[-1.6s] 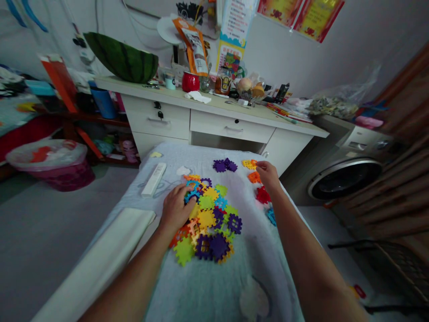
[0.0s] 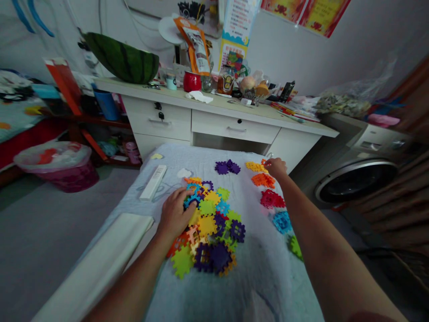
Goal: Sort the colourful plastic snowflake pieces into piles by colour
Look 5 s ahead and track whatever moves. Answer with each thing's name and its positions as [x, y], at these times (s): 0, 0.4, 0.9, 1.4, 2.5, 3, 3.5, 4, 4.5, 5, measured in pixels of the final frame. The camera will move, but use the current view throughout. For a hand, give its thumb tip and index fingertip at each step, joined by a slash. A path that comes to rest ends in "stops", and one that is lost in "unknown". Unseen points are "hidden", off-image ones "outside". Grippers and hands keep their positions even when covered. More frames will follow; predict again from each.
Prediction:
orange open-frame snowflake piece: [265, 162] [264, 179] [267, 183] [267, 183] hidden hidden hidden hidden hidden hidden
purple window snowflake piece: [237, 231] [237, 231] [237, 231] [239, 231] [234, 175] [232, 172] [232, 170] [232, 170] [232, 170] hidden
solid green snowflake piece: [223, 194] [223, 194] [223, 194] [223, 194] [223, 194] [223, 194] [224, 193] [236, 188] [229, 196] [237, 197]
right hand: [265, 166]/[265, 165] [272, 182]/[269, 179] [264, 197]/[260, 194] [234, 246]/[234, 216] [231, 181]/[236, 172] [232, 182]/[232, 174] [224, 198]/[225, 186] [238, 188]/[237, 186] [227, 201]/[228, 193] [235, 203]/[235, 189]

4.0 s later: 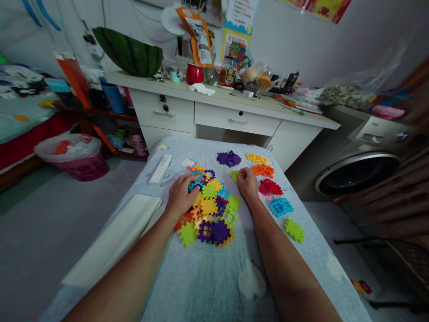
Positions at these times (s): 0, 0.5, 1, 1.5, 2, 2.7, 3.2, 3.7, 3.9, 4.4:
solid green snowflake piece: [235, 175] [229, 183] [237, 184] [301, 215] [296, 228] [298, 231] [298, 231] [298, 231] [298, 231] hidden
solid green snowflake piece: [233, 203] [233, 203] [233, 203] [233, 203] [233, 203] [235, 202] [238, 200] [238, 205] [238, 207] [274, 211]
right hand: [237, 176]/[237, 174] [227, 188]/[228, 181] [234, 189]/[235, 177] [297, 220]/[296, 208] [298, 232]/[298, 223] [238, 212]/[234, 196] [242, 210]/[237, 195] [237, 214]/[232, 197] [236, 214]/[232, 198] [276, 220]/[271, 203]

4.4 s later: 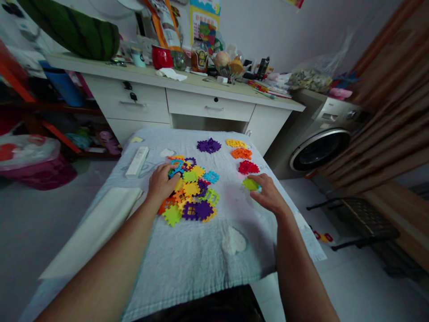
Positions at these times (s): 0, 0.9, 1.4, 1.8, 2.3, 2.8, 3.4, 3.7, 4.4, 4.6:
solid green snowflake piece: [250, 184] [261, 193] [268, 199] stops
blue window snowflake piece: [211, 177] [211, 177] [211, 177] [223, 172] [265, 175] [258, 180] stops
right hand: [252, 192]/[247, 179] [248, 192]/[247, 180] [213, 183]/[212, 174] [227, 178]/[224, 169] [267, 178]/[265, 172] [264, 179]/[262, 174] [217, 195]/[211, 188] [218, 198]/[208, 192] [219, 195]/[210, 196] [222, 193]/[214, 193]

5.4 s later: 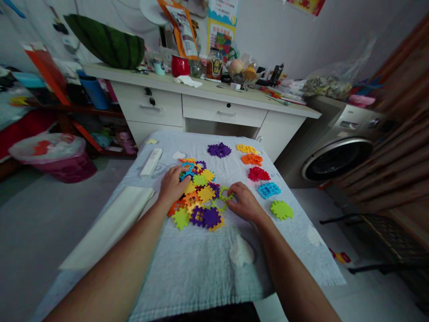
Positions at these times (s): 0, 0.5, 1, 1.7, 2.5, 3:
green window snowflake piece: [226, 194] [273, 189] [276, 202] [287, 203] [285, 207] [285, 207]
right hand: [229, 201]/[228, 197] [273, 196]/[273, 193] [277, 204]/[277, 199] [285, 206]/[285, 199] [260, 200]/[259, 195] [215, 200]/[206, 191]

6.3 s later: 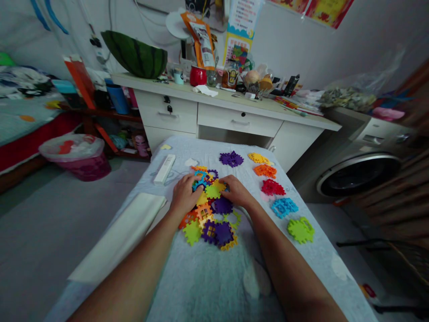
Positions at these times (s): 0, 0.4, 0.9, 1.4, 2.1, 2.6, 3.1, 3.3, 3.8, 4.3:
solid yellow snowflake piece: [219, 186] [233, 179] [234, 181] [240, 167] [254, 156] [256, 156] stops
right hand: [222, 192]/[218, 183] [232, 184]/[232, 176] [233, 185]/[235, 179] [240, 172]/[241, 167] [258, 158]/[258, 154] unknown

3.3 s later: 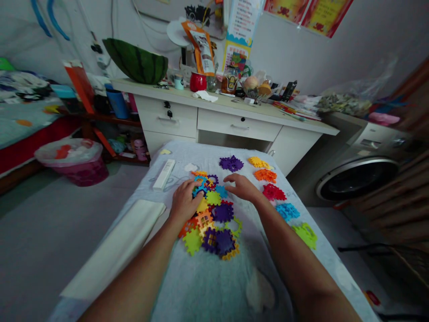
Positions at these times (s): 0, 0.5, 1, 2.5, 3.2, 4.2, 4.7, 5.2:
solid blue snowflake piece: [221, 191] [225, 188] [229, 189] [291, 210] [293, 214] stops
solid purple snowflake piece: [223, 213] [223, 213] [223, 213] [223, 213] [223, 212] [227, 211] [237, 209] [237, 210]
right hand: [227, 187]/[223, 182] [227, 192]/[223, 189] [227, 196]/[228, 184] [288, 212]/[290, 203] [228, 220]/[227, 205] [236, 212]/[228, 209] [244, 203]/[238, 205] [242, 206]/[240, 198]

